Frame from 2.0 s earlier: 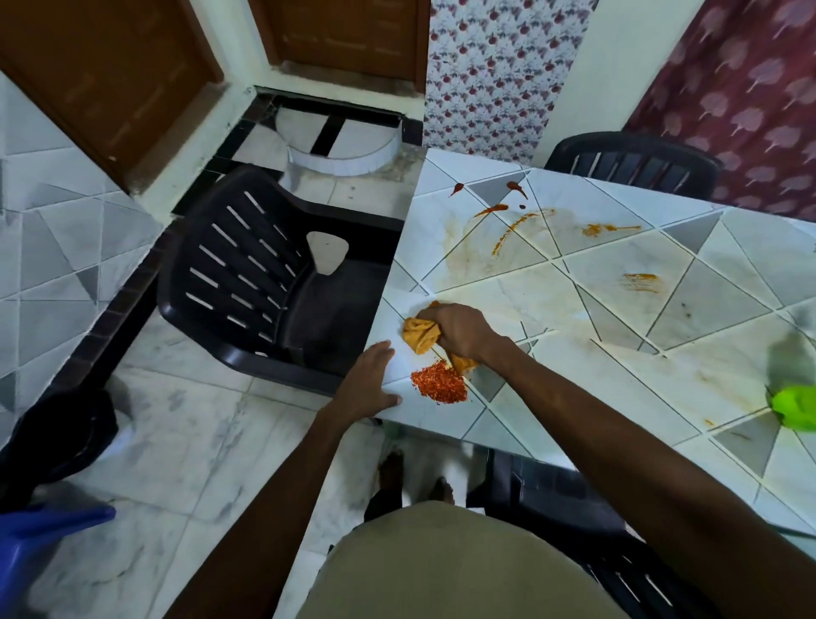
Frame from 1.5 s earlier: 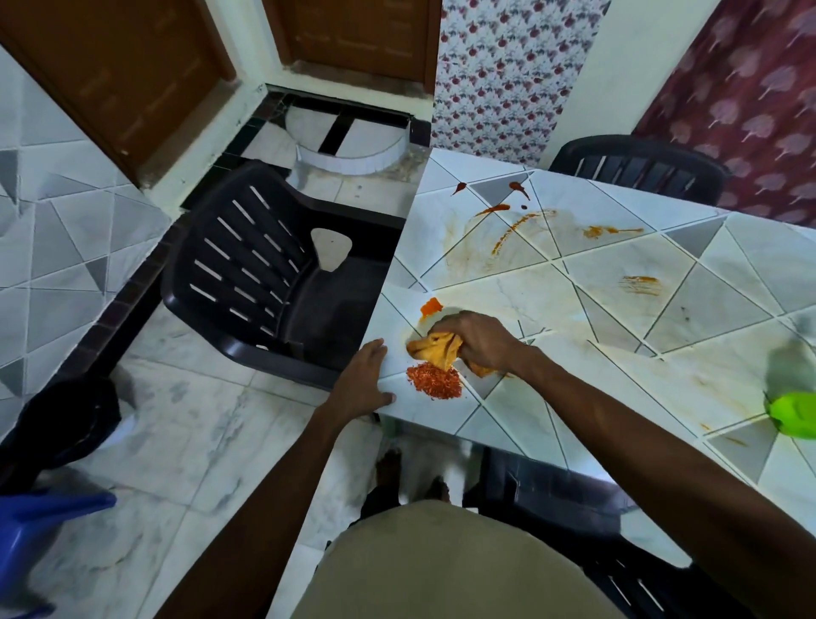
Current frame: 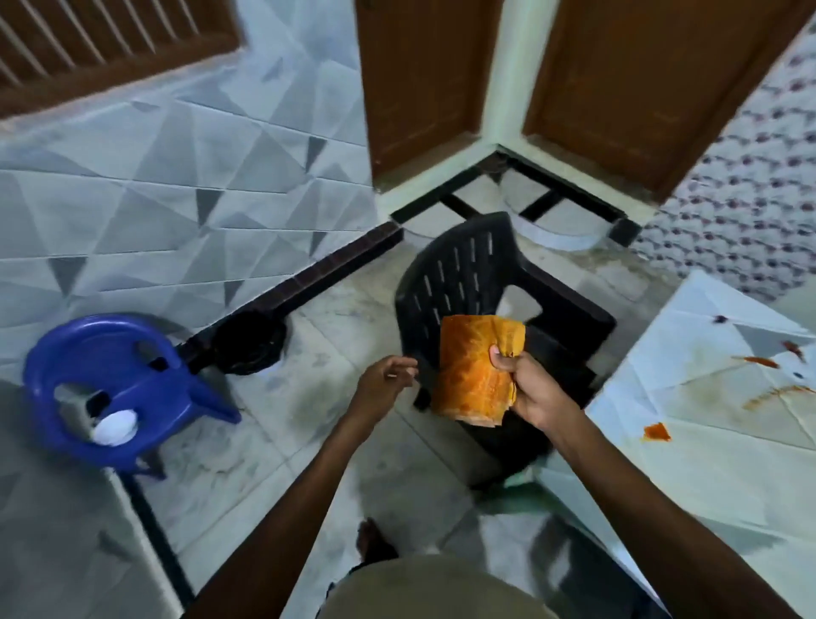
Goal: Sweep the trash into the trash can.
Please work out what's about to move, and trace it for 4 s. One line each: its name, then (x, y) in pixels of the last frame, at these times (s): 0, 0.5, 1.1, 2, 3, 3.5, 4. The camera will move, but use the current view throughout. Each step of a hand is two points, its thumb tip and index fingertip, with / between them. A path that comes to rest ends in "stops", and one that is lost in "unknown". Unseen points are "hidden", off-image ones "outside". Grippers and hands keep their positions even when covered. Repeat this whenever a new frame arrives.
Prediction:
orange rag: (477, 369) (297, 305) (265, 312) (248, 308) (381, 433) (557, 569) (767, 537)
black trash can: (249, 342) (249, 342) (249, 342) (248, 320) (347, 427) (446, 579) (530, 615)
left hand: (413, 376)/(418, 368) (226, 320)/(228, 311) (227, 332)/(225, 329) (218, 328)/(222, 331) (299, 443)/(297, 417) (388, 593)/(387, 548) outside/(471, 591)
right hand: (488, 350)/(478, 348) (298, 289)/(296, 289) (264, 304)/(264, 303) (240, 289)/(262, 304) (377, 421)/(380, 411) (562, 560)/(553, 532) (773, 533)/(765, 496)

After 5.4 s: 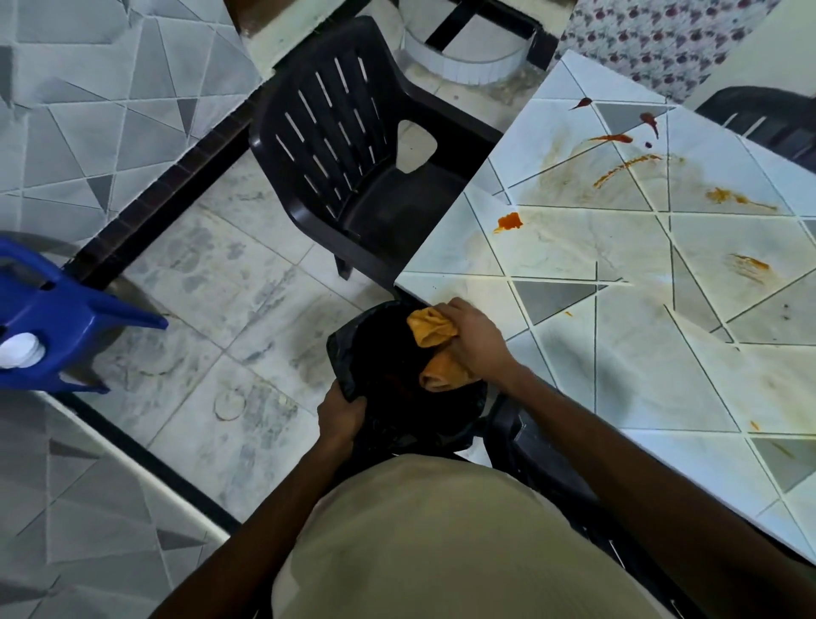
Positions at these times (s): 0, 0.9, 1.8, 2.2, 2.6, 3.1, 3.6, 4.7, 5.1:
orange rag: (439, 345) (530, 320) (421, 311) (350, 349) (221, 294) (83, 185) (120, 205) (117, 225) (45, 163)
black trash can: (403, 380) (406, 375) (411, 372) (357, 376) (238, 335) (107, 240) (136, 239) stops
left hand: (365, 398)/(353, 379) (365, 400)/(356, 378) (351, 396)/(344, 370) (285, 392)/(285, 368) (150, 358)/(146, 341) (26, 244)/(21, 248) (91, 245)/(93, 254) (102, 253)/(93, 272) (7, 155)/(15, 152)
right hand: (449, 336)/(432, 317) (525, 321)/(530, 298) (432, 312)/(415, 299) (348, 327)/(335, 324) (213, 271)/(216, 276) (62, 164)/(88, 177) (118, 203)/(120, 201) (110, 220)/(125, 217) (34, 159)/(50, 163)

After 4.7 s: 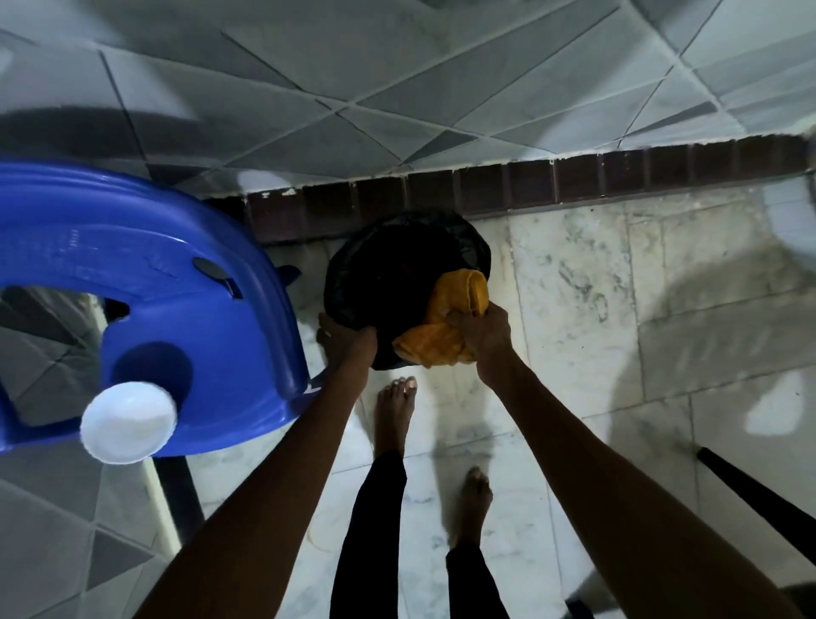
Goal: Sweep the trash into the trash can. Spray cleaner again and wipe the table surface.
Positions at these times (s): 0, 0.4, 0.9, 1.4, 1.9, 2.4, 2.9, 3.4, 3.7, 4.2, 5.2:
orange rag: (444, 320) (582, 400) hidden hidden hidden outside outside outside outside outside outside
left hand: (374, 326)/(329, 320) (571, 371)/(587, 360) unknown
right hand: (446, 313)/(463, 303) (605, 413)/(583, 372) unknown

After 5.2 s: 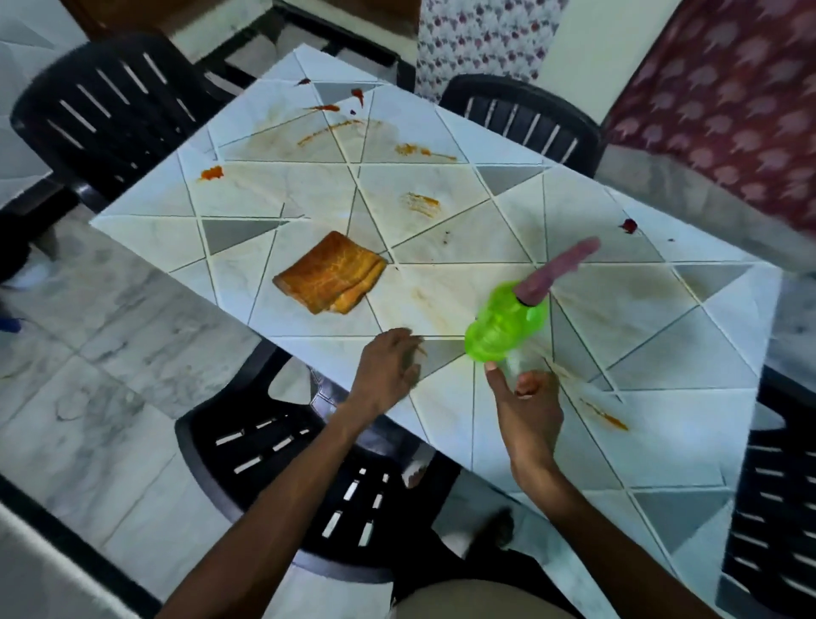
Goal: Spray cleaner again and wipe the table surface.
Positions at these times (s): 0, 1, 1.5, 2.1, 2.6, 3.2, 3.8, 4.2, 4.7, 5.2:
green spray bottle with pink nozzle: (514, 315) (702, 385) (753, 420) (696, 376) (587, 330) (554, 370) (690, 494) (733, 574) (630, 495) (565, 499)
left hand: (417, 372)/(417, 342) (593, 361)/(560, 315) (648, 369)/(638, 304) (624, 327)/(607, 271) (537, 283)/(505, 241) (505, 297)/(474, 245) (608, 379)/(594, 313) (630, 396)/(589, 333) (526, 376)/(481, 320) (468, 386)/(436, 330)
right hand: (493, 362)/(515, 385) outside/(805, 288) outside (768, 294)/(769, 280) (635, 239)/(628, 223) (571, 270)/(561, 255) (782, 414)/(776, 397) (787, 481)/(783, 443) (653, 395)/(640, 367) (547, 395)/(533, 370)

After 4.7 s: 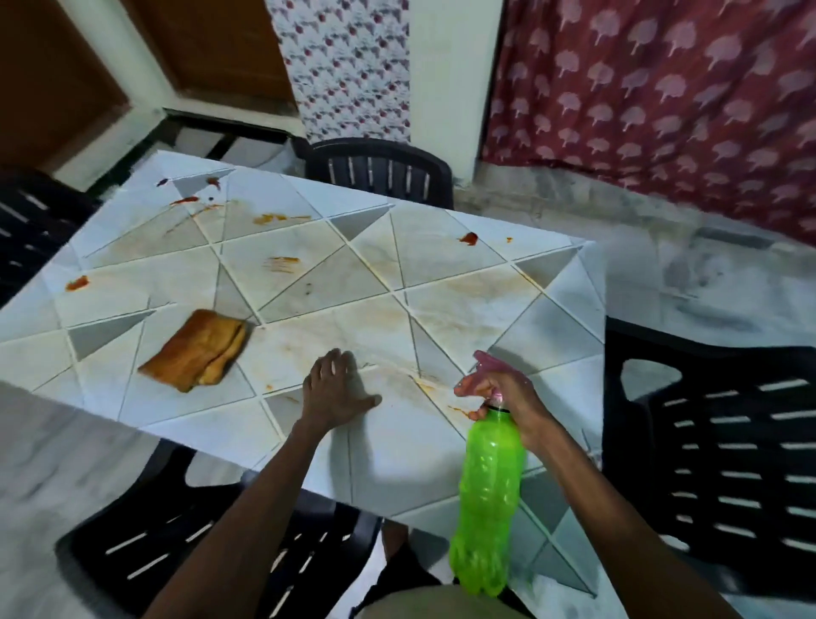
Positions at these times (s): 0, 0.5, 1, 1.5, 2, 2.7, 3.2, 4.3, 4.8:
green spray bottle with pink nozzle: (488, 488) (429, 509) outside outside outside outside outside (575, 574) (339, 306)
left hand: (383, 399)/(346, 356) (340, 422)/(306, 376) (396, 449)/(366, 400) (478, 523)/(446, 461) (422, 519)/(391, 460) (285, 493)/(256, 436) (364, 519)/(343, 453) (420, 451)/(419, 426) (276, 337)/(259, 321)
right hand: (476, 388)/(465, 365) (384, 413)/(376, 392) (523, 504)/(503, 480) outside/(650, 598) outside/(567, 612) (333, 546)/(311, 533) (449, 602)/(438, 574) (547, 466)/(536, 458) (315, 272)/(297, 222)

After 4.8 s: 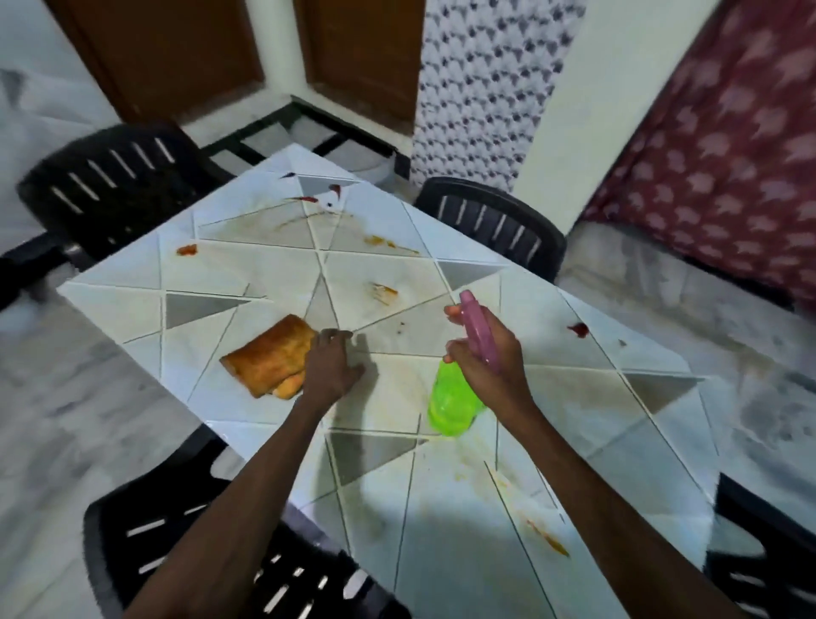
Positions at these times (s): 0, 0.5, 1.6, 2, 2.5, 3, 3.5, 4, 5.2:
orange rag: (270, 357) (269, 355) (308, 359) (446, 377) (597, 478) (619, 531) (633, 517) (725, 468) (622, 460)
green spray bottle with pink nozzle: (460, 385) (356, 249) (332, 229) stops
left hand: (363, 375)/(347, 349) (337, 354)/(305, 316) (311, 339)/(301, 329) (453, 357)/(438, 344) (608, 452)/(601, 423) (634, 482)/(626, 474) (623, 533)/(619, 504) (659, 412)/(690, 407) (592, 438)/(559, 430)
right hand: (454, 346)/(459, 293) (328, 198)/(337, 182) (372, 372)/(376, 352) (469, 383)/(485, 369) (619, 477)/(624, 477) (639, 556)/(625, 546) (667, 538)/(673, 534) (757, 454)/(752, 440) (638, 485)/(647, 496)

